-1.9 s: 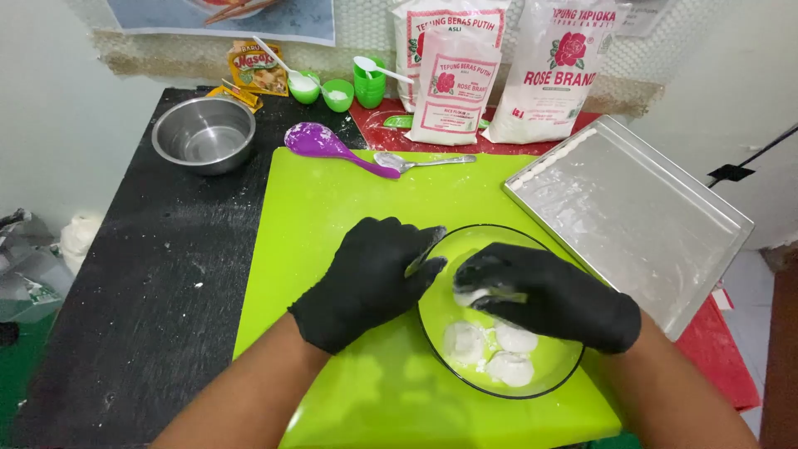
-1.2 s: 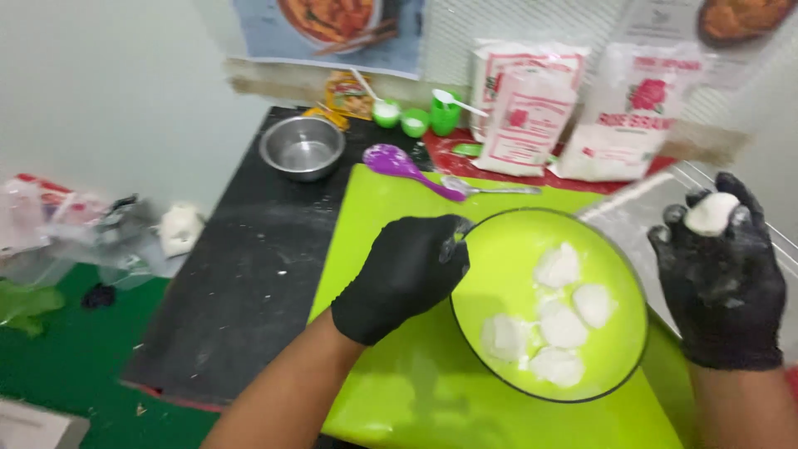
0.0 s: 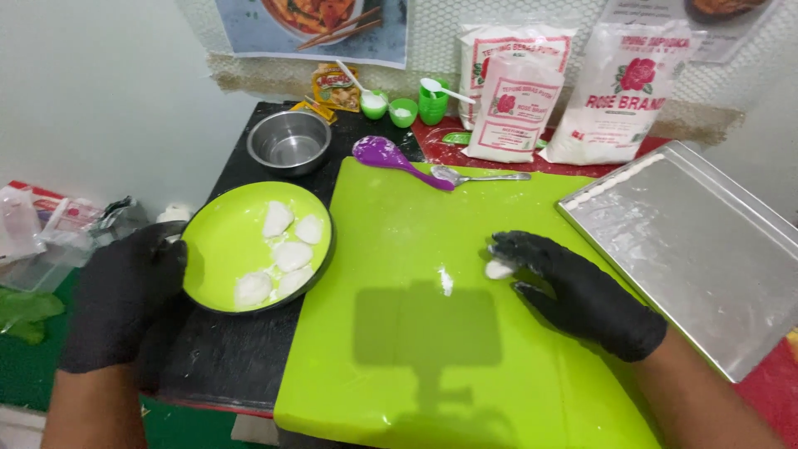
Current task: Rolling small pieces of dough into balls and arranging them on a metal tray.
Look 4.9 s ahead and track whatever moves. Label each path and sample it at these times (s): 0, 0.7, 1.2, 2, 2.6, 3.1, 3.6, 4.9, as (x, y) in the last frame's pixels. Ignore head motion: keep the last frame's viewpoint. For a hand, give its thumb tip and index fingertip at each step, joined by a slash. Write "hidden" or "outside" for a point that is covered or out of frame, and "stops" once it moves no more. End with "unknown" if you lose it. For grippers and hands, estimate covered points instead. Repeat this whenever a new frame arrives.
white dough piece: (500, 268) (496, 271) (498, 285) (499, 263) hidden hidden hidden (505, 257)
left hand: (179, 252)/(183, 230) (475, 226)/(476, 182) (461, 249)/(471, 224) (516, 280)/(528, 275) (461, 204)/(452, 257) (496, 274)/(510, 244) (490, 242)/(523, 238) (508, 271)/(503, 241)
right hand: (515, 285)/(495, 250) (500, 279)/(487, 253) (492, 301)/(484, 273) (492, 283)/(495, 249) (507, 295)/(516, 232) (516, 289)/(491, 251) (582, 268)/(566, 282) (508, 277)/(513, 253)

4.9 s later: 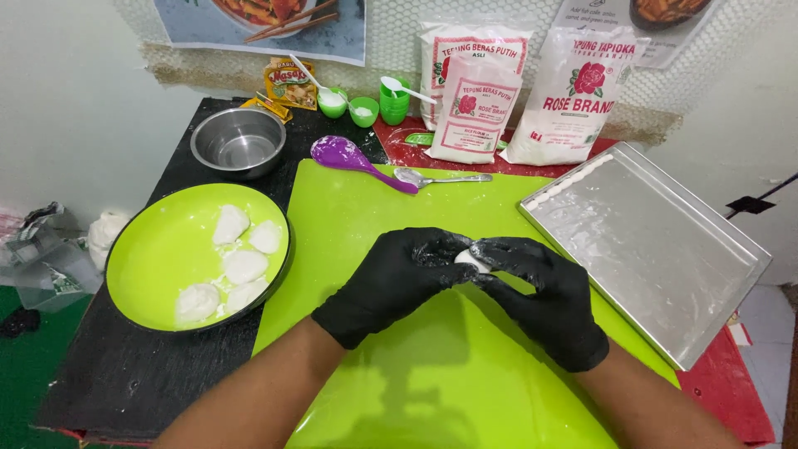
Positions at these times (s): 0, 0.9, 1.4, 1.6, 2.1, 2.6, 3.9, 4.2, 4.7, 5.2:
white dough piece: (471, 259) (481, 264) (478, 264) (482, 264) (482, 262) (461, 245) (458, 243) (471, 273) (479, 256) (481, 262)
white dough lump: hidden hidden hidden hidden hidden (499, 258) (469, 299) stops
left hand: (475, 273)/(469, 243) (472, 267)/(474, 253) (477, 270)/(474, 251) (483, 268)/(480, 250) (481, 270)/(478, 250) (472, 258)/(468, 242) (470, 253)/(467, 215) (471, 291)/(466, 225) (474, 268)/(470, 237) (472, 271)/(471, 247)
right hand: (475, 279)/(479, 255) (490, 277)/(492, 251) (479, 285)/(496, 255) (484, 281)/(503, 262) (491, 274)/(505, 260) (491, 268)/(495, 244) (467, 319)/(469, 286) (480, 283)/(472, 257) (488, 272)/(494, 250) (492, 269)/(493, 250)

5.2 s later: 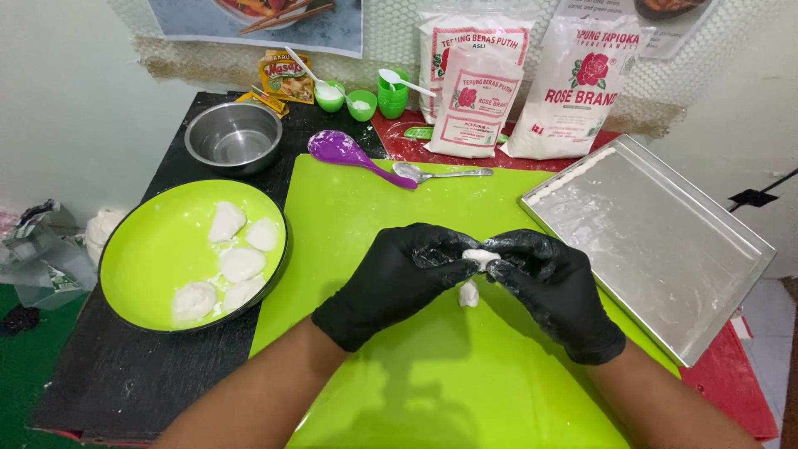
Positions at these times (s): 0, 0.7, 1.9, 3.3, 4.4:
white dough piece: (480, 258) (481, 260) (440, 198) (427, 245) hidden
small white dough piece: hidden hidden (586, 193) (493, 217) (493, 217)
left hand: (471, 268)/(471, 243) (479, 257)/(477, 245) (440, 205)/(441, 192) (396, 238)/(395, 236) (399, 235)/(397, 236)
right hand: (492, 265)/(493, 246) (490, 273)/(501, 250) (583, 195)/(583, 181) (429, 240)/(416, 238) (429, 270)/(415, 273)

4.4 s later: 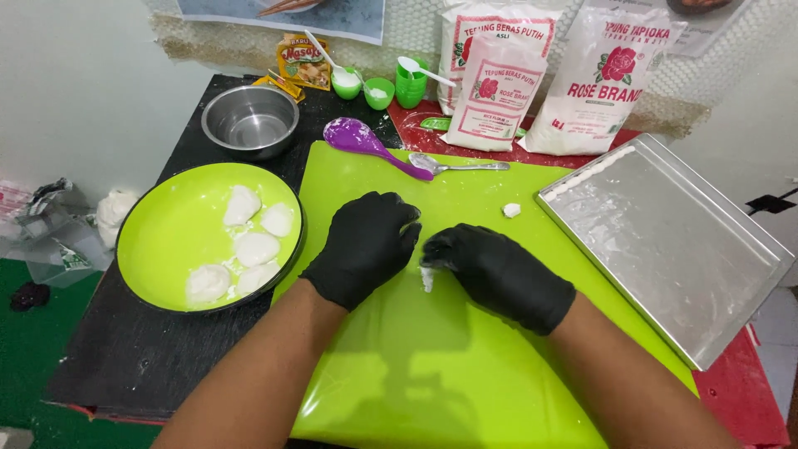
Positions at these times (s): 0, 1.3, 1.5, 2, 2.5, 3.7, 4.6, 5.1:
white dough piece: hidden (440, 258) (438, 255) (437, 245) (467, 219) (472, 224) (454, 201) (464, 216)
left hand: (416, 225)/(413, 225) (414, 226)/(414, 227) (416, 225)/(413, 228) (417, 227)/(414, 229) (463, 226)/(461, 206) (468, 228)/(468, 217) (459, 208)/(452, 194) (463, 219)/(460, 203)
right hand: (446, 260)/(430, 263) (447, 268)/(439, 253) (439, 258)/(438, 247) (444, 247)/(439, 240) (467, 231)/(474, 209) (480, 235)/(483, 219) (522, 213)/(518, 192) (474, 237)/(486, 210)

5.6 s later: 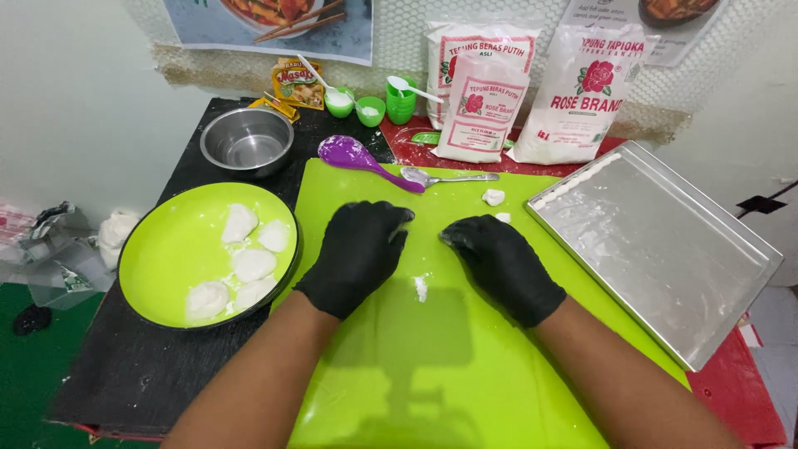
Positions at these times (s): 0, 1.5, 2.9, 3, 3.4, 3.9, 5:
white dough piece: hidden hidden hidden (489, 288) (466, 274) (452, 274) hidden
right hand: (452, 242)/(445, 234) (468, 293)/(466, 286) (469, 301)/(464, 300) (490, 295)/(490, 289) (470, 277)/(467, 272) (455, 280)/(450, 270) (446, 291)/(438, 278)

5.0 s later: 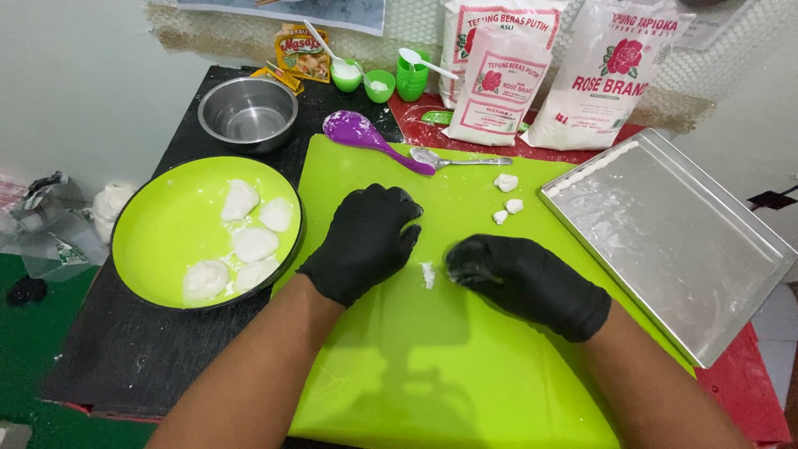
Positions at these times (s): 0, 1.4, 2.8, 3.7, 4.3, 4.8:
white dough piece: hidden (486, 252) (470, 274) (470, 245) (473, 243) (477, 247)
left hand: (418, 228)/(417, 214) (420, 233)/(417, 216) (420, 232)/(418, 214) (419, 234)/(418, 215) (427, 233)/(430, 216) (478, 259)/(483, 252)
right hand: (457, 279)/(448, 265) (487, 258)/(485, 252) (469, 274)/(463, 271) (477, 246)/(475, 240) (468, 249)/(467, 234) (478, 255)/(478, 239)

